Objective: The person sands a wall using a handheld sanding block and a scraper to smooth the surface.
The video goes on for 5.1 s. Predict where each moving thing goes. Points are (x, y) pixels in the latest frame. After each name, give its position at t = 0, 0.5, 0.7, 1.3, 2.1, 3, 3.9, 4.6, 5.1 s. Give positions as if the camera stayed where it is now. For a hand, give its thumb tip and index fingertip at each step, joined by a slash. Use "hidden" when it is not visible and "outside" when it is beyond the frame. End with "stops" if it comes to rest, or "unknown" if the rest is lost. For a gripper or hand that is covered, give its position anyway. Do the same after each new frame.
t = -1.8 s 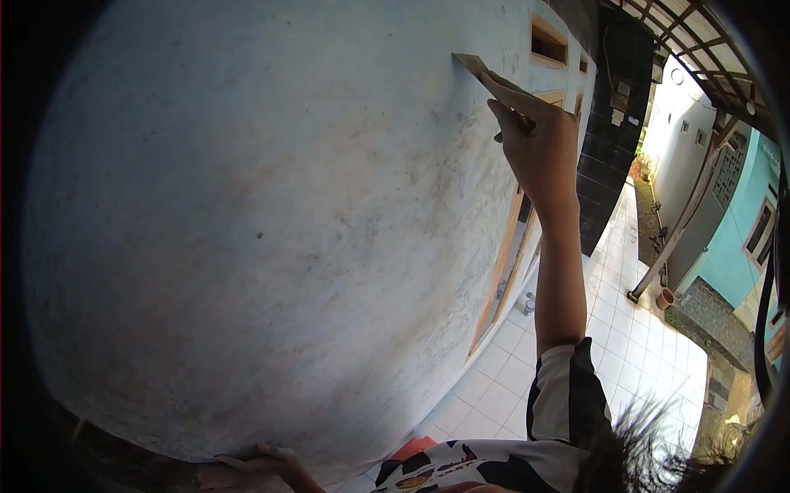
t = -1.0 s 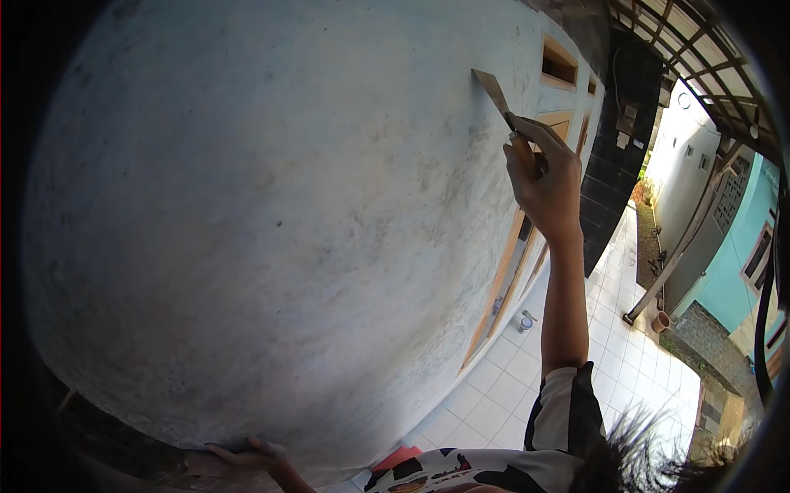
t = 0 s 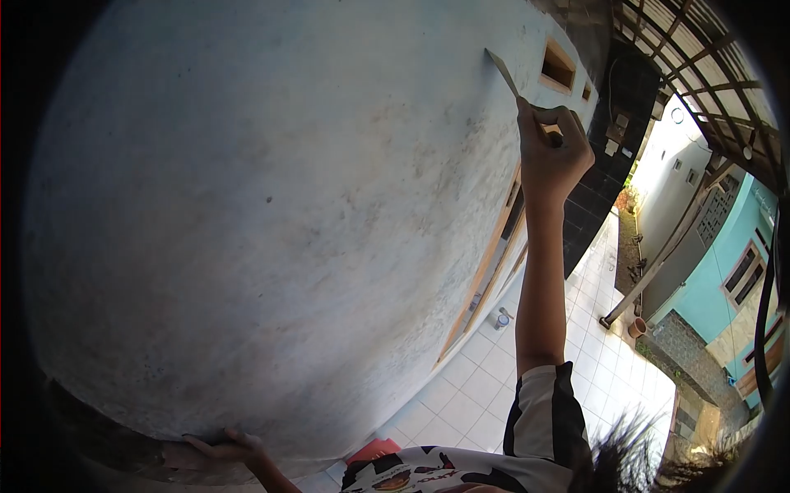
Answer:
metal scraper with wooden handle: (515, 92) (512, 101) (515, 111) (514, 110) (524, 124) (516, 102) stops
right hand: (524, 115)/(535, 126) (525, 113)/(536, 127) (528, 118)/(541, 133) (519, 120)/(534, 133) (538, 131)/(553, 144) (525, 110)/(514, 110) (512, 110)/(503, 115) stops

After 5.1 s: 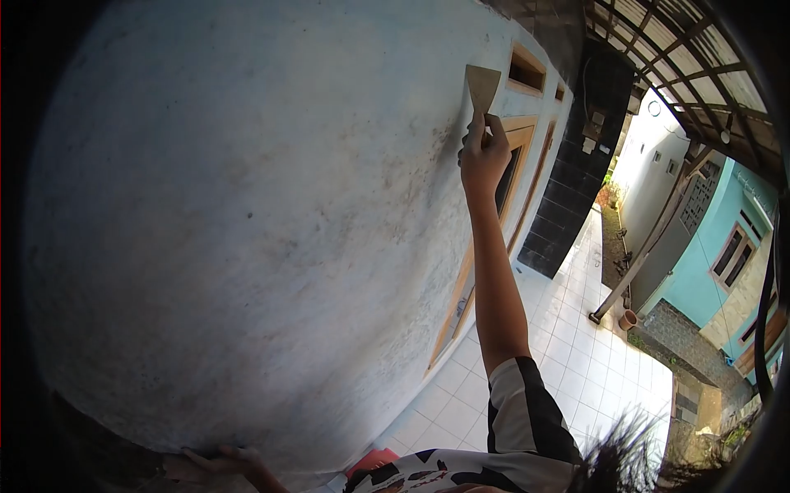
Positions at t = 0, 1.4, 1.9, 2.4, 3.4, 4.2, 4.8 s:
metal scraper with wooden handle: (480, 110) (485, 108) (483, 95) (459, 130) (416, 174) (372, 315) (355, 326)
curled brown sandpaper sheet: (189, 468) hidden hidden hidden hidden hidden outside
right hand: (480, 116)/(474, 121) (487, 112)/(479, 131) (485, 101)/(478, 117) (467, 145)/(465, 120) (416, 213)/(420, 168) (371, 331)/(376, 289) (358, 357)/(360, 314)

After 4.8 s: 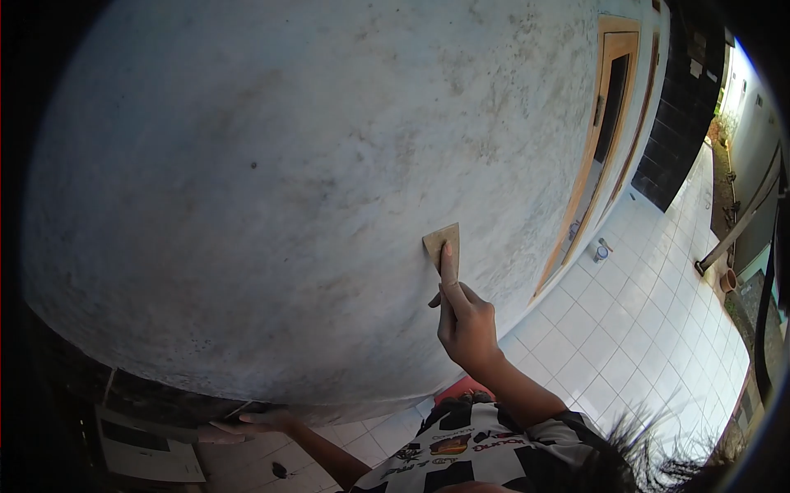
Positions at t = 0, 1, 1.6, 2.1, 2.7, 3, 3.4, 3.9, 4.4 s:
metal scraper with wooden handle: (446, 269) (402, 342) (415, 339) (415, 339) (423, 335) (410, 352) (413, 352) (416, 346) (428, 335)
left hand: (229, 452)/(211, 430) (240, 420)/(214, 418) stops
right hand: (447, 302)/(450, 255) (395, 354)/(394, 376) (406, 348)/(403, 372) (412, 343)/(406, 369) (420, 341)/(412, 366) (412, 353)/(408, 377) (418, 350)/(414, 374) (417, 348)/(412, 373) (422, 343)/(415, 367)

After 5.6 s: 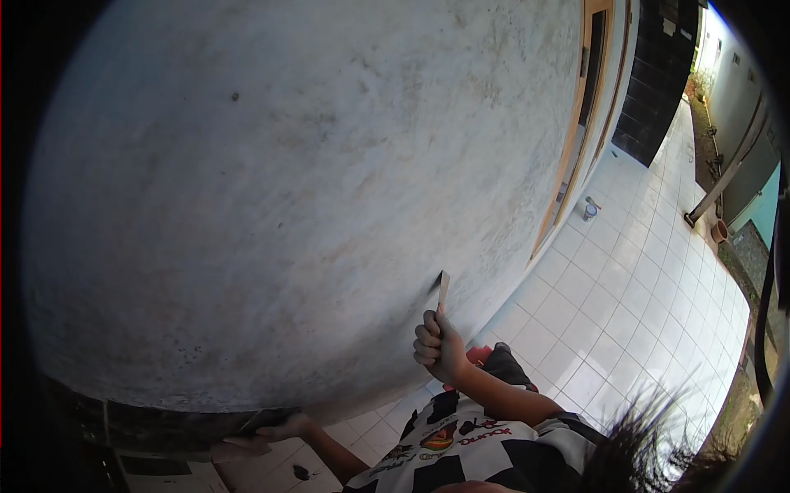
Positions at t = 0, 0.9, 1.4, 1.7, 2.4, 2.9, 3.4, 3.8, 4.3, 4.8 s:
metal scraper with wooden handle: (441, 307) (434, 313) (424, 325) (457, 337) (459, 361) (450, 370) (307, 459) (237, 473) hidden hidden
curled brown sandpaper sheet: (239, 449) (239, 448) (292, 428) (340, 405) (448, 336) (454, 350) (535, 243) (458, 273) (443, 293) (466, 259)
left hand: (254, 431)/(236, 424) (254, 425)/(227, 431) (254, 425)/(225, 433) (406, 427)/(351, 398) (445, 354)/(464, 347) (437, 371)/(452, 363) (308, 460)/(330, 438) (226, 461)/(241, 457) (221, 447)/(227, 440) (217, 433)/(221, 426)
right hand: (434, 315)/(430, 342) (432, 313)/(429, 342) (432, 320)/(434, 347) (467, 333)/(467, 363) (472, 359)/(465, 310) (464, 369)/(461, 349) (516, 257)/(526, 239) (437, 299)/(453, 267) (422, 324)/(427, 298) (433, 293)/(437, 271)

